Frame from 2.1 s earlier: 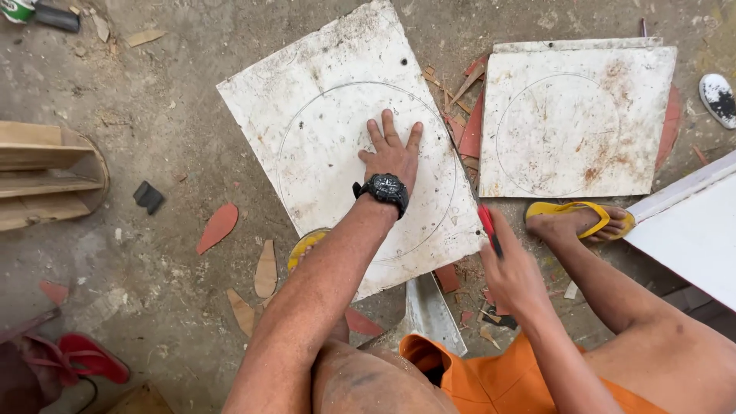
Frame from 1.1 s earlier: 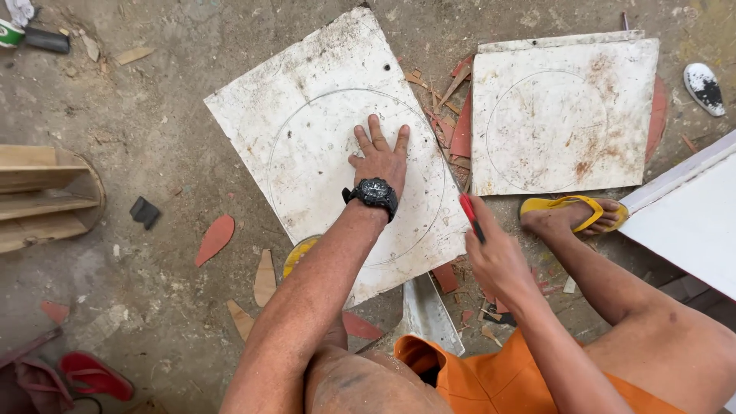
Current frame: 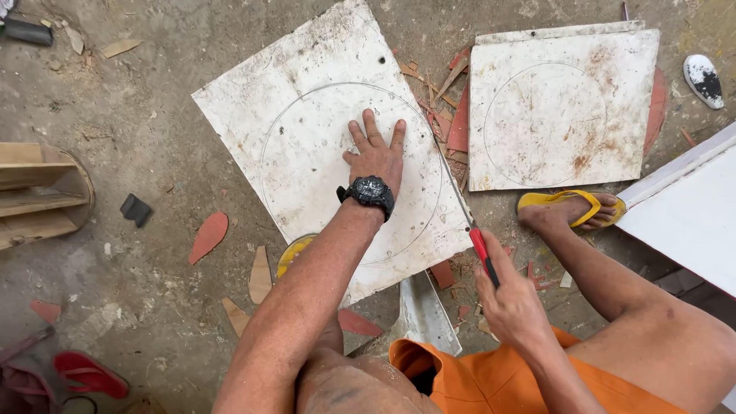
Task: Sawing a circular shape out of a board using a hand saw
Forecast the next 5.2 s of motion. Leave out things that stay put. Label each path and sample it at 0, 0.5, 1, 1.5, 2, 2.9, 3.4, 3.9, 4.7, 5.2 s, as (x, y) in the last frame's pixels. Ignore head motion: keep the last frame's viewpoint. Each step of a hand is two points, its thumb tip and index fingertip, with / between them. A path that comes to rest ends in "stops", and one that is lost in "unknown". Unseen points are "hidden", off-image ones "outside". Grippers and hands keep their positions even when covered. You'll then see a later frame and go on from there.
red-handled hand saw: (473, 227) (471, 223) (460, 194) (449, 170) (457, 183) (461, 189) (454, 171) (472, 208) (456, 169) (475, 223)
left hand: (366, 163)/(399, 122) (378, 175)/(398, 125) (378, 195)/(400, 124) (384, 165)/(400, 124) (386, 165)/(402, 123) (385, 200)/(402, 122) (386, 169)/(403, 121) (386, 174)/(403, 121) (388, 162)/(406, 119) (371, 164)/(406, 119)
right hand: (479, 271)/(483, 231) (477, 266)/(481, 223) (464, 231)/(469, 189) (454, 207)/(457, 169) (457, 219)/(461, 179) (463, 230)/(468, 188) (462, 205)/(464, 167) (475, 248)/(481, 206) (460, 207)/(462, 166) (482, 263)/(486, 223)

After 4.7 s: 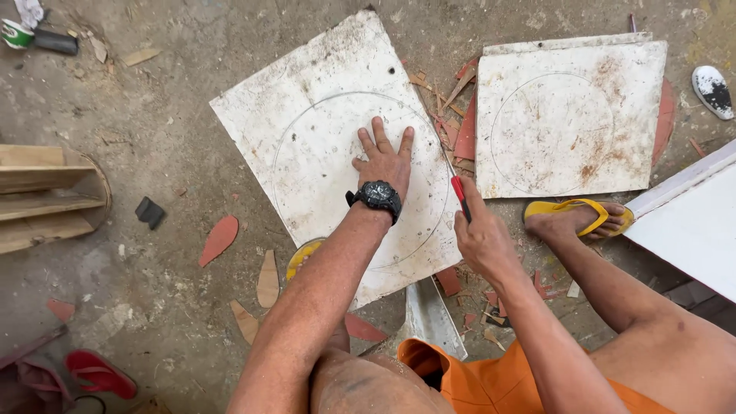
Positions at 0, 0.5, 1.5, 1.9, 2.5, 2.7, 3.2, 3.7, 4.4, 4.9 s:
red-handled hand saw: (454, 178) (473, 232) (456, 185) (474, 233) (460, 200) (470, 229) (454, 177) (458, 181) (454, 170) (491, 252)
left hand: (389, 171)/(407, 129) (372, 172)/(407, 129) (390, 173)/(408, 129) (364, 178)/(407, 133) (417, 226)/(405, 151) (421, 198)/(409, 150) (411, 195)/(411, 148) (409, 191)/(413, 148) (408, 186)/(413, 145) (399, 192)/(415, 144)
right hand: (458, 216)/(460, 176) (479, 271)/(483, 233) (460, 218)/(464, 181) (479, 274)/(484, 233) (463, 236)/(467, 195) (464, 267)/(468, 222) (459, 212)/(465, 174) (462, 213)/(463, 178) (457, 203)/(460, 165) (499, 292)/(505, 249)

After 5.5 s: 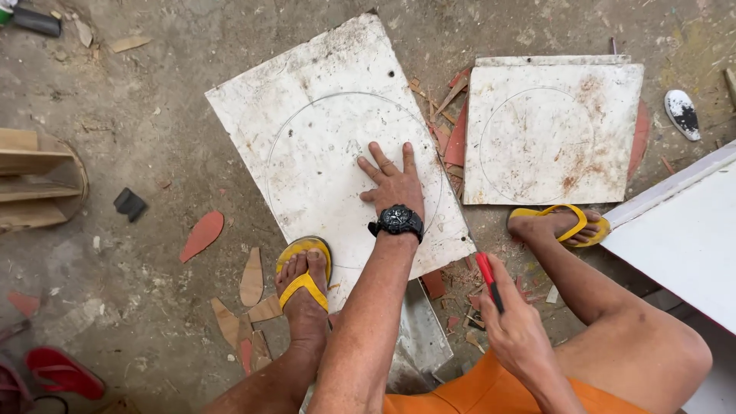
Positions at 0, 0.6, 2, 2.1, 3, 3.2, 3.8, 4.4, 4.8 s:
red-handled hand saw: (480, 254) (467, 231) (473, 242) (483, 262) (455, 203) (448, 182) (451, 177) (454, 186) (486, 256)
right hand: (483, 294)/(487, 255) (468, 265)/(475, 229) (479, 281)/(485, 242) (489, 305)/(496, 262) (457, 238)/(461, 203) (452, 221)/(455, 185) (455, 209)/(458, 172) (455, 220)/(458, 181) (493, 299)/(495, 254)

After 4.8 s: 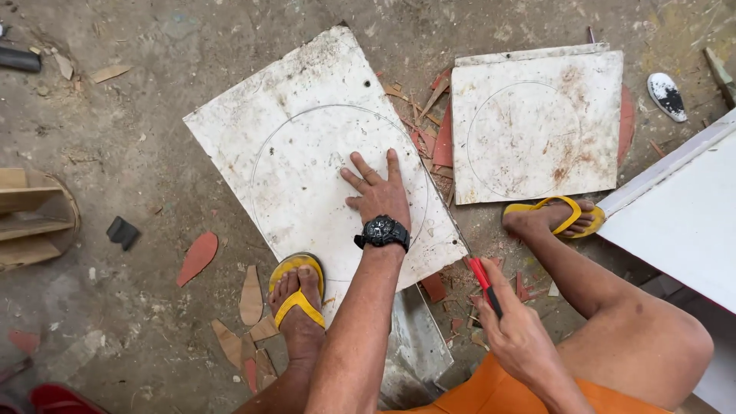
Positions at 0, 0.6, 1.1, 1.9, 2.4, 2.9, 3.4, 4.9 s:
red-handled hand saw: (471, 258) (446, 215) (429, 176) (431, 185) (430, 181) (465, 250) (441, 205) (453, 234)
right hand: (480, 301)/(480, 255) (448, 253)/(451, 208) (435, 209)/(435, 171) (431, 221)/(432, 180) (431, 215)/(430, 176) (472, 296)/(472, 248) (443, 243)/(445, 203) (459, 275)/(461, 234)

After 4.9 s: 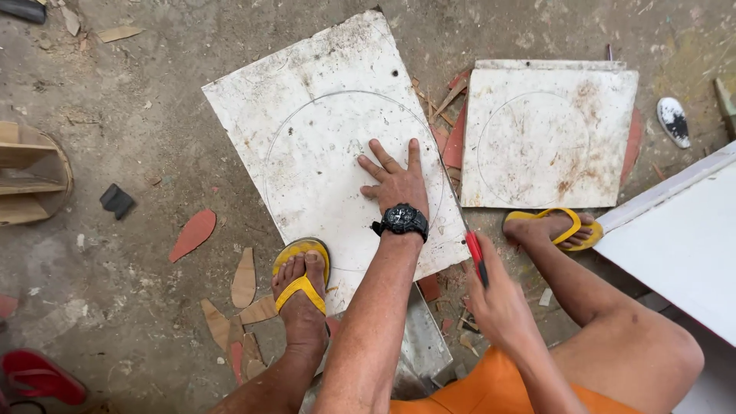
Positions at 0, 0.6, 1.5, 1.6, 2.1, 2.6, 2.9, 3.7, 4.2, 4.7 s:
red-handled hand saw: (469, 232) (453, 191) (476, 252) (474, 245) (465, 219) (449, 178) (478, 254) (478, 249) (460, 209) (451, 175)
left hand: (391, 184)/(413, 141) (402, 187)/(411, 145) (391, 185)/(415, 140) (396, 181)/(415, 140) (403, 185)/(412, 145) (404, 188)/(412, 144) (394, 184)/(416, 141) (404, 185)/(414, 144) stops
right hand: (473, 273)/(476, 233) (449, 232)/(455, 188) (482, 296)/(483, 253) (482, 285)/(483, 247) (466, 260)/(471, 217) (453, 213)/(459, 176) (483, 298)/(488, 256) (484, 293)/(487, 249) (460, 243)/(466, 204) (452, 209)/(457, 173)

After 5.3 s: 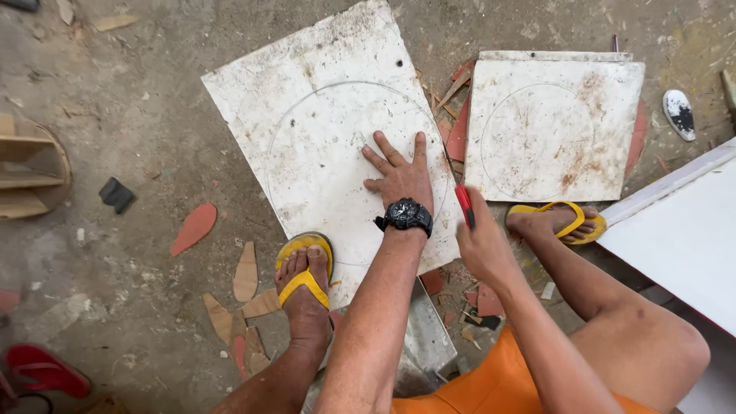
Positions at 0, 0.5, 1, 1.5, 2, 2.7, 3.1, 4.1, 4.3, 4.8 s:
red-handled hand saw: (459, 186) (479, 240) (453, 177) (455, 174) (460, 171) (476, 232) (460, 185) (466, 213) (482, 266) (462, 190)
left hand: (407, 175)/(417, 137) (399, 171)/(419, 132) (407, 177)/(417, 136) (412, 191)/(416, 136) (368, 144)/(395, 52) (392, 223)/(420, 189) (375, 237)/(415, 195) (383, 217)/(410, 195) (369, 214)/(411, 192) (387, 221)/(415, 199)
right hand: (456, 223)/(461, 184) (484, 285)/(487, 243) (456, 213)/(460, 172) (456, 205)/(461, 167) (452, 205)/(465, 171) (477, 276)/(482, 228) (457, 220)/(459, 177) (463, 256)/(468, 210) (482, 308)/(488, 263) (457, 225)/(459, 182)

